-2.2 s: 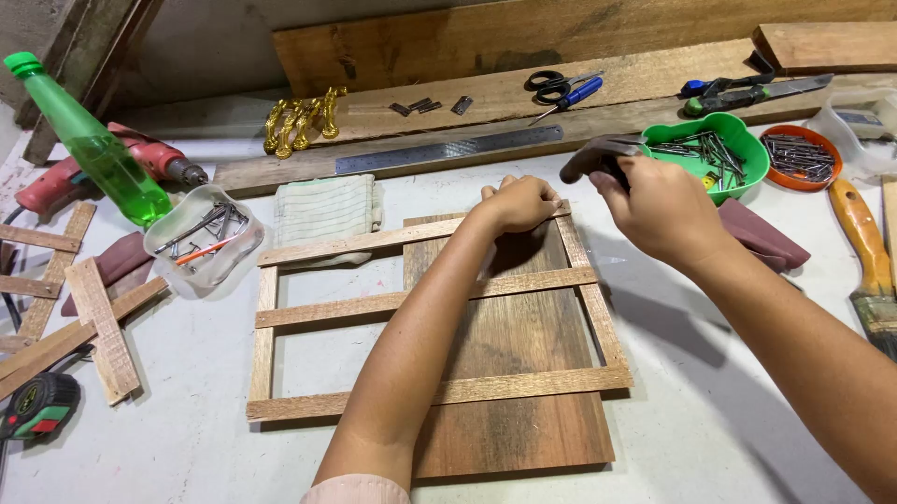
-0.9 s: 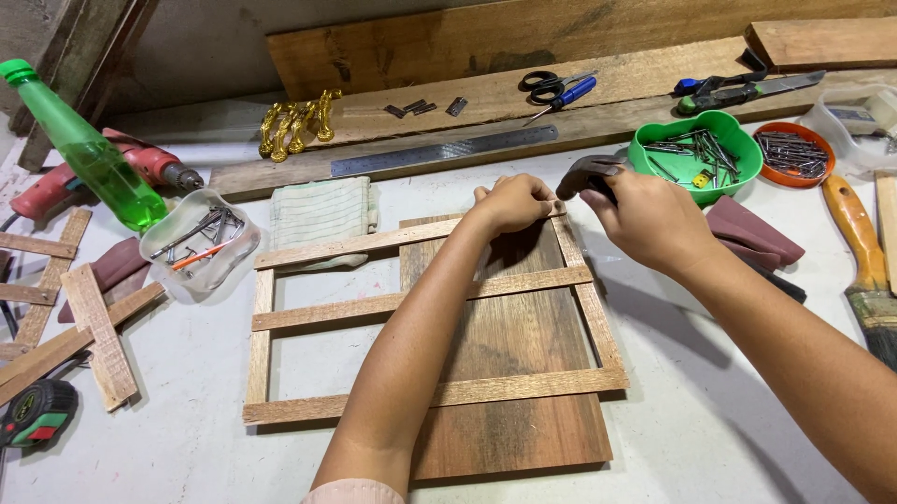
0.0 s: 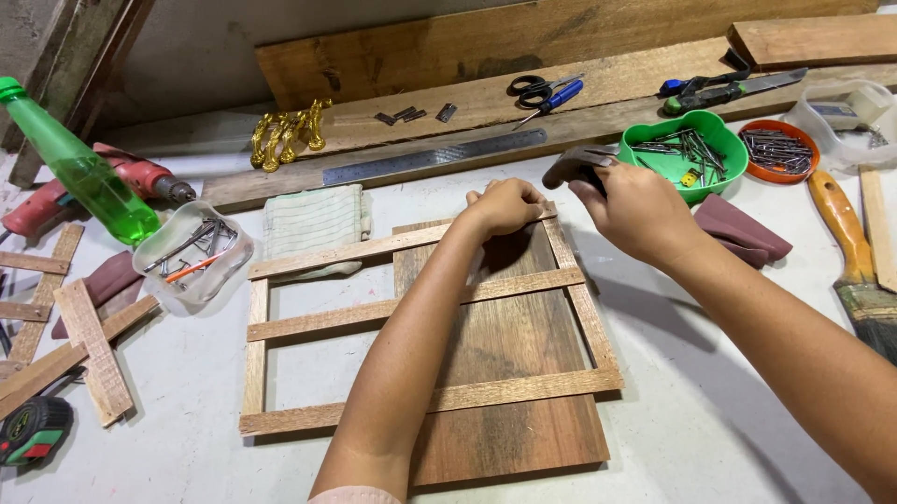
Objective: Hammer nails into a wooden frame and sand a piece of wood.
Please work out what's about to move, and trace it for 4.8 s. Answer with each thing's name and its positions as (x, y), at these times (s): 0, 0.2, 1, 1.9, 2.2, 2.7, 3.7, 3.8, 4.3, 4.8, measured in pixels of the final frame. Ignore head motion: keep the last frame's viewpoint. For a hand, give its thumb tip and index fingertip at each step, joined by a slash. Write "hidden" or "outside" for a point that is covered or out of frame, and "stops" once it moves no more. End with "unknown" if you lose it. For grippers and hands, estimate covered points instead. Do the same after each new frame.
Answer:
claw hammer with black handle: (589, 165) (580, 181) (661, 269) (615, 212) stops
wooden slat frame: (401, 308) (401, 307) (409, 307) (415, 326) (405, 335) (395, 296) (363, 291) (357, 289) (359, 280) (370, 261)
left hand: (544, 213)/(542, 211) (544, 214)/(541, 212) (560, 212)/(566, 197) (592, 315)/(581, 300) (581, 421)/(567, 370) (549, 334)/(545, 314) (525, 318)/(518, 300) (514, 312)/(506, 297) (522, 294)/(512, 277) (526, 268)/(515, 252)
right hand: (574, 187)/(590, 184) (567, 202)/(576, 193) (608, 236)/(620, 217) (601, 277)/(611, 261) (585, 343)/(576, 310) (571, 292)/(560, 263) (541, 282)/(528, 254) (533, 278)/(520, 251) (534, 263)/(523, 239) (538, 241)/(526, 227)

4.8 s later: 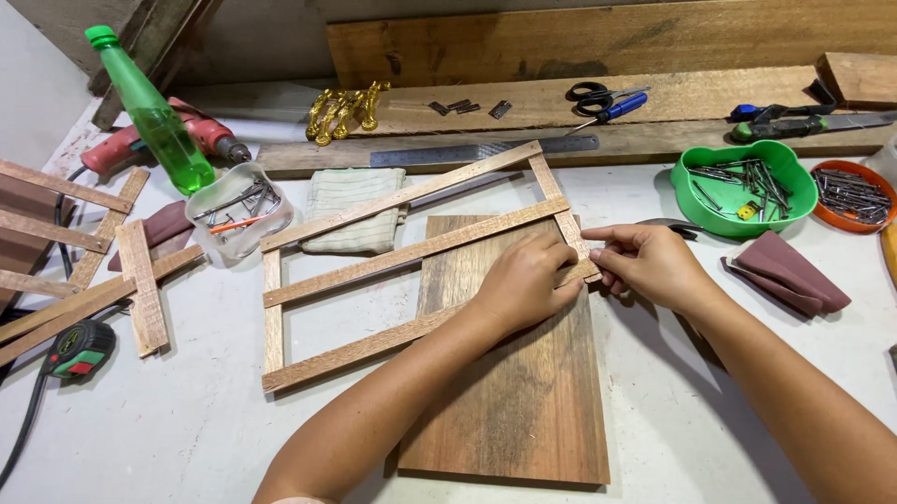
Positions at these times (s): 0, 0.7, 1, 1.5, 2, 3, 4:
wooden slat frame: (421, 251) (412, 248) (410, 246) (407, 243) (407, 246) (392, 241) (392, 241)
left hand: (579, 281)/(568, 263) (573, 269)/(567, 262) (572, 267)/(570, 255) (573, 264)/(569, 256) (566, 264)/(561, 263) (798, 271)/(800, 264) (839, 182)/(843, 184)
right hand: (594, 255)/(581, 238) (588, 274)/(574, 235) (587, 266)/(577, 229) (582, 263)/(577, 242) (592, 265)/(585, 251) (884, 278)/(866, 251) (888, 203)/(881, 192)

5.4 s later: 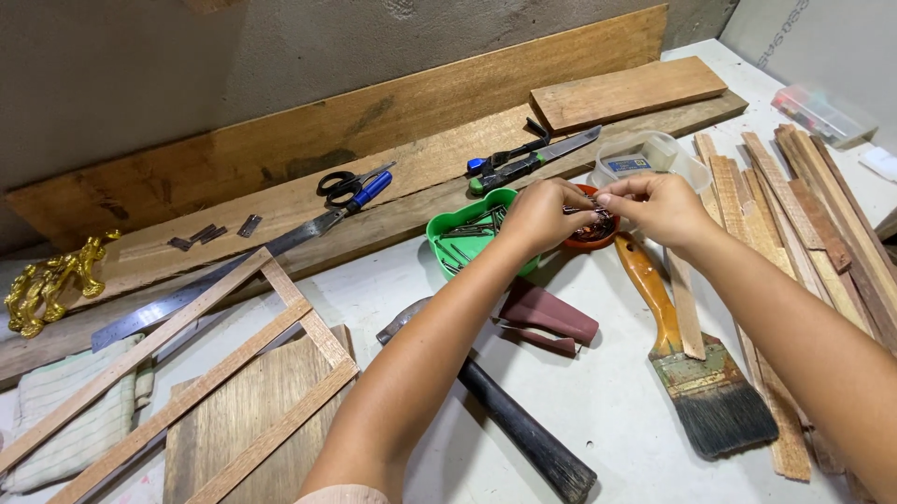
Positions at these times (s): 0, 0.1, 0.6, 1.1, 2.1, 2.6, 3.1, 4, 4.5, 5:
wooden slat frame: (175, 409) (175, 409) (175, 409) (175, 409) (196, 410) (185, 412) (174, 416) (163, 429) (145, 441) (128, 464)
small nail: (594, 204) (597, 204) (569, 234) (394, 368) (350, 381) (345, 382) (344, 389) (328, 391) (327, 394) (321, 399)
left hand: (595, 222)/(591, 207) (598, 217)/(590, 206) (572, 243)/(563, 234) (385, 386)/(387, 364) (335, 410)/(327, 375) (338, 411)/(333, 379) (334, 407)/(331, 381) (332, 394)/(330, 377) (328, 400)/(326, 384) (331, 403)/(332, 384)
right hand: (602, 202)/(601, 201) (606, 198)/(602, 198) (579, 235)/(575, 229) (398, 363)/(393, 352) (354, 371)/(355, 363) (350, 375)/(350, 368) (344, 380)/(346, 372) (322, 402)/(319, 385) (327, 401)/(329, 389) (320, 422)/(303, 397)

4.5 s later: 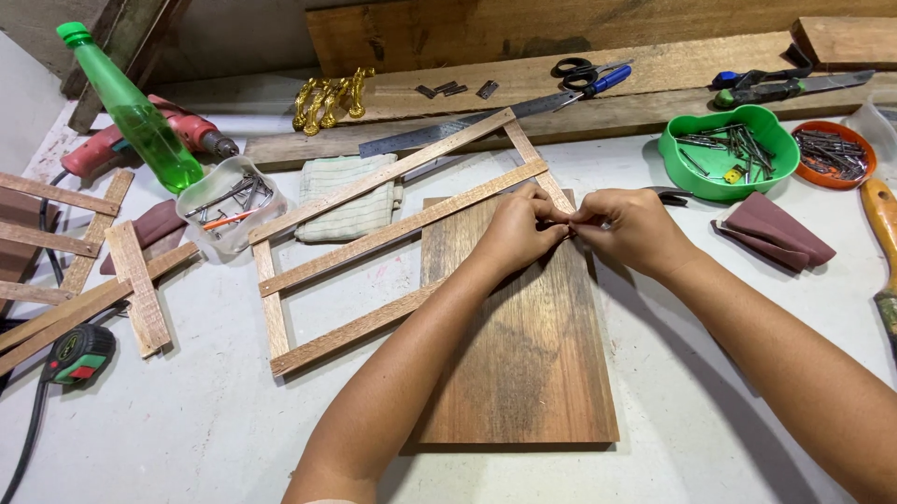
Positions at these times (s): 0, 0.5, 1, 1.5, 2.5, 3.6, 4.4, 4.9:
claw hammer with black handle: (667, 197) (667, 197) (806, 336) (770, 237) (711, 279) (674, 266) (688, 235) (699, 237)
left hand: (567, 232)/(565, 220) (571, 234)/(572, 221) (660, 235)/(679, 222) (670, 215)/(682, 207) (587, 242)/(582, 227) (587, 239)/(584, 232) (570, 247)/(580, 212) (588, 252)/(574, 230)
right hand: (575, 229)/(579, 219) (583, 235)/(575, 212) (679, 238)/(679, 211) (676, 236)/(698, 190) (628, 237)/(639, 212) (629, 242)/(640, 218) (648, 223)/(668, 203) (646, 221)/(662, 200)

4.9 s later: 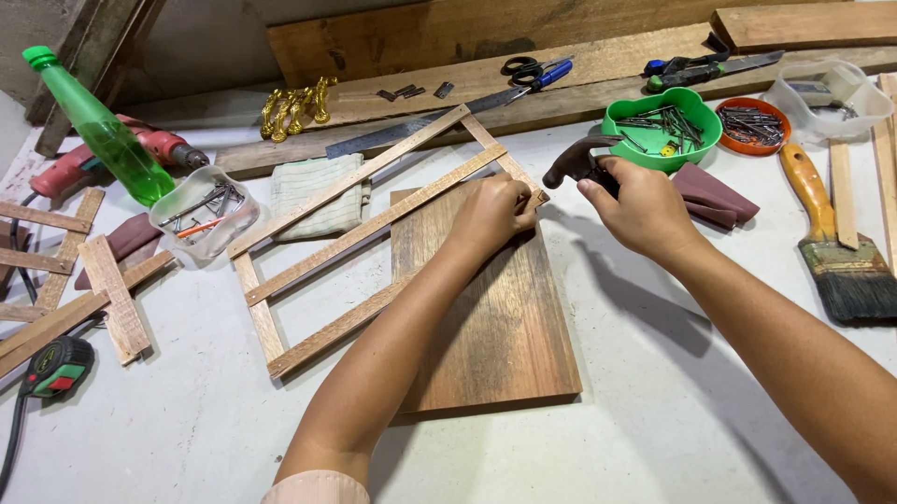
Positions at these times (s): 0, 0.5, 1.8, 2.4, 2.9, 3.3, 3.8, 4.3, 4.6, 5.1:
claw hammer with black handle: (596, 168) (598, 167) (598, 177) (592, 176) (594, 158) (583, 174) (596, 157) (580, 175) (577, 178) (576, 183)
left hand: (539, 221)/(525, 203) (545, 200)/(543, 181) (549, 200)/(550, 197) (546, 197)/(539, 181) (535, 195)/(530, 186) stops
right hand: (581, 183)/(596, 166) (586, 183)/(602, 166) (581, 190)/(592, 176) (577, 191)/(591, 179) (584, 177)/(599, 167) (574, 193)/(594, 173) (584, 176)/(606, 167) (572, 194)/(589, 185) (569, 196)/(590, 183) (572, 203)/(595, 192)

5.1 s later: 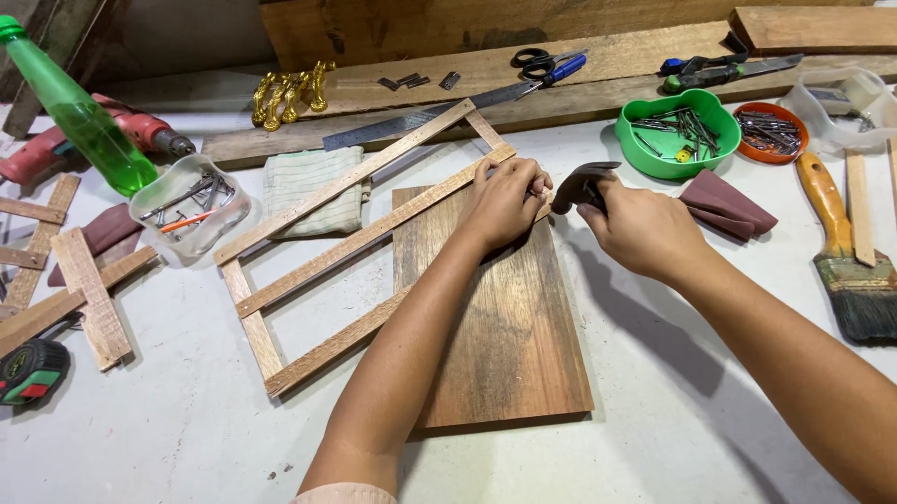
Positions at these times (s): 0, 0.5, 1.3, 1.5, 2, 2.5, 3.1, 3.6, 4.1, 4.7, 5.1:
claw hammer with black handle: (589, 189) (593, 177) (666, 265) (660, 269) (646, 267) (616, 241) stops
wooden slat frame: (378, 228) (378, 227) (377, 224) (378, 225) (377, 229) (398, 223) (394, 215) (457, 234) (448, 212) (444, 225) (448, 225)
left hand: (538, 194)/(535, 191) (536, 193)/(535, 195) (544, 193)/(548, 176) (545, 194)/(550, 175) (536, 196)/(534, 179) (405, 230)/(394, 205) (373, 225)/(373, 202) (438, 244)/(438, 220) (429, 230)/(428, 206) (258, 206)/(241, 161) (256, 195)/(245, 153)
right hand: (582, 209)/(605, 198) (577, 196)/(599, 195) (608, 208)/(634, 172) (605, 202)/(622, 189) (598, 211)/(622, 197) (436, 218)/(424, 190) (430, 220)/(423, 198) (497, 244)/(491, 221) (600, 147)/(598, 119) (589, 160)/(587, 132) (588, 168)/(590, 138)

